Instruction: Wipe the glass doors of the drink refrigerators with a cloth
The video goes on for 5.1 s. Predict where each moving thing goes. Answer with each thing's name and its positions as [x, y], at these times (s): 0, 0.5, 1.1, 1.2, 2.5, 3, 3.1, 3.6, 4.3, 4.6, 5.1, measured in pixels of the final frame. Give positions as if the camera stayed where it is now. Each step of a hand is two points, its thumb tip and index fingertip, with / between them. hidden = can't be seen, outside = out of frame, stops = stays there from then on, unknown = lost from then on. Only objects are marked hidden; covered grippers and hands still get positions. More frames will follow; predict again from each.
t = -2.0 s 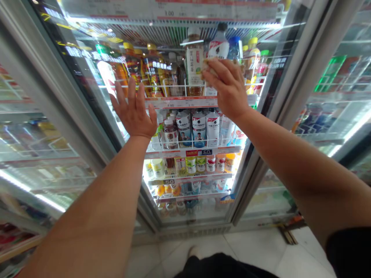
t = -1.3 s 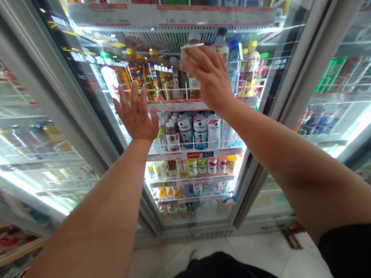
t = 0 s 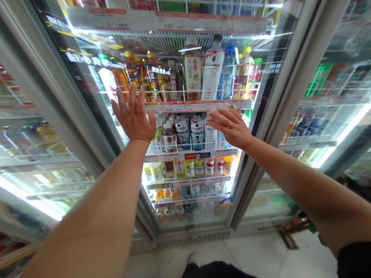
beige patterned cloth: [223, 118] [224, 119] [230, 111] [237, 101] [196, 69] [180, 70] [182, 61] [208, 71] [222, 101] [226, 105] [228, 114]
right hand: [222, 123]/[208, 118] [223, 131]/[210, 127] [229, 116]/[217, 108] [233, 112]/[222, 101] [187, 89]/[174, 73] [179, 82]/[161, 71] [180, 78]/[162, 68] [203, 90]/[187, 78] [217, 114]/[201, 107] [226, 113]/[212, 104] [226, 127]/[215, 119]

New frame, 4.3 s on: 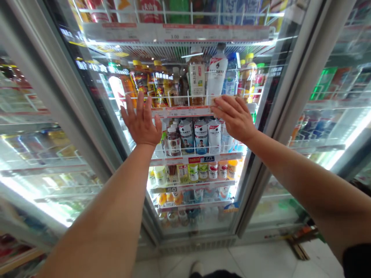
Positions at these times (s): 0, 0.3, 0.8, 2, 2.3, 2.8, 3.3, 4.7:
beige patterned cloth: [227, 105] [230, 109] [233, 118] [200, 136] [194, 131] [184, 137] [197, 115] [209, 97]
right hand: [221, 118]/[206, 111] [231, 117]/[217, 109] [230, 130]/[219, 124] [200, 148]/[187, 141] [194, 146]/[181, 141] [186, 148]/[172, 143] [195, 129]/[181, 122] [205, 108]/[190, 97]

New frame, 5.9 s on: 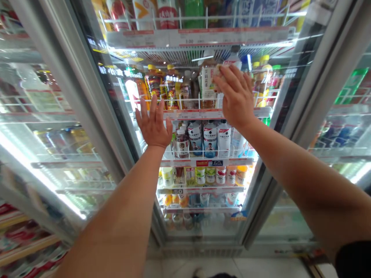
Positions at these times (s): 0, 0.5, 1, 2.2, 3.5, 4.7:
beige patterned cloth: [229, 78] [221, 92] [194, 104] [195, 134] [200, 123] [168, 100]
left hand: [171, 119]/[163, 100] [169, 120]/[162, 101] [169, 119]/[162, 100] [187, 140]/[202, 130] [193, 131]/[205, 118] [186, 123]/[183, 102]
right hand: [224, 94]/[211, 80] [217, 103]/[205, 93] [195, 115]/[179, 107] [248, 123]/[254, 104] [247, 125]/[256, 106] [248, 125]/[256, 106]

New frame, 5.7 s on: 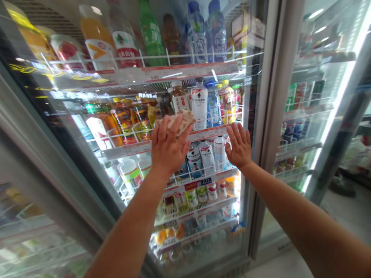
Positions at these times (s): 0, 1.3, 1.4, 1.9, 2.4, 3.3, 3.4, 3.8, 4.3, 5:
beige patterned cloth: [177, 124] [157, 132] [148, 131] [168, 149] [178, 155] [186, 167] [167, 157] [171, 168] [168, 175] [189, 173]
left hand: [188, 140]/[190, 123] [176, 153]/[175, 136] [172, 153]/[168, 134] [181, 164]/[179, 147] [184, 166]/[186, 151] [191, 181]/[196, 169] [181, 173]/[183, 159] [183, 183]/[185, 170] [179, 192]/[180, 179] [195, 187]/[198, 173]

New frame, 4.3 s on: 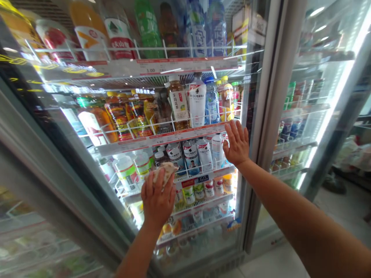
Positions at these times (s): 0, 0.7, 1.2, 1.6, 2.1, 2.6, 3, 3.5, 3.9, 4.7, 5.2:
beige patterned cloth: [163, 173] [185, 171] [186, 155] [161, 113] [165, 100] [197, 126] [155, 104] [158, 133] [150, 147] [175, 110] [183, 100]
left hand: [175, 190]/[176, 177] [191, 185]/[194, 171] [193, 170]/[197, 158] [179, 138]/[178, 120] [185, 129]/[186, 110] [197, 141]/[202, 126] [170, 126]/[168, 105] [164, 147]/[166, 129] [155, 158]/[159, 142] [179, 126]/[183, 106] [192, 122]/[199, 106]

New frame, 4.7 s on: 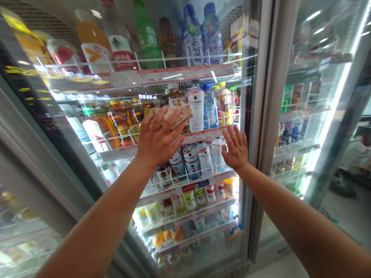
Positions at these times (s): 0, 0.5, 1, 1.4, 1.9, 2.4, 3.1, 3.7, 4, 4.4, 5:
beige patterned cloth: [174, 117] [181, 107] [163, 104] [185, 125] [174, 131] [175, 131] [145, 93] [151, 87] [159, 118] [162, 113] [190, 94]
left hand: [178, 132]/[181, 113] [190, 128]/[197, 112] [178, 131]/[185, 114] [180, 140]/[195, 130] [173, 144]/[171, 127] [133, 144]/[114, 122] [132, 144]/[118, 122] stops
right hand: [223, 146]/[224, 131] [224, 145]/[225, 131] [224, 145]/[225, 131] [220, 146]/[220, 130] [192, 139]/[175, 132] [179, 139]/[160, 131] [145, 104]/[131, 86] [150, 102]/[139, 93] [164, 126]/[147, 123] [167, 123]/[151, 119] [191, 110]/[181, 89]

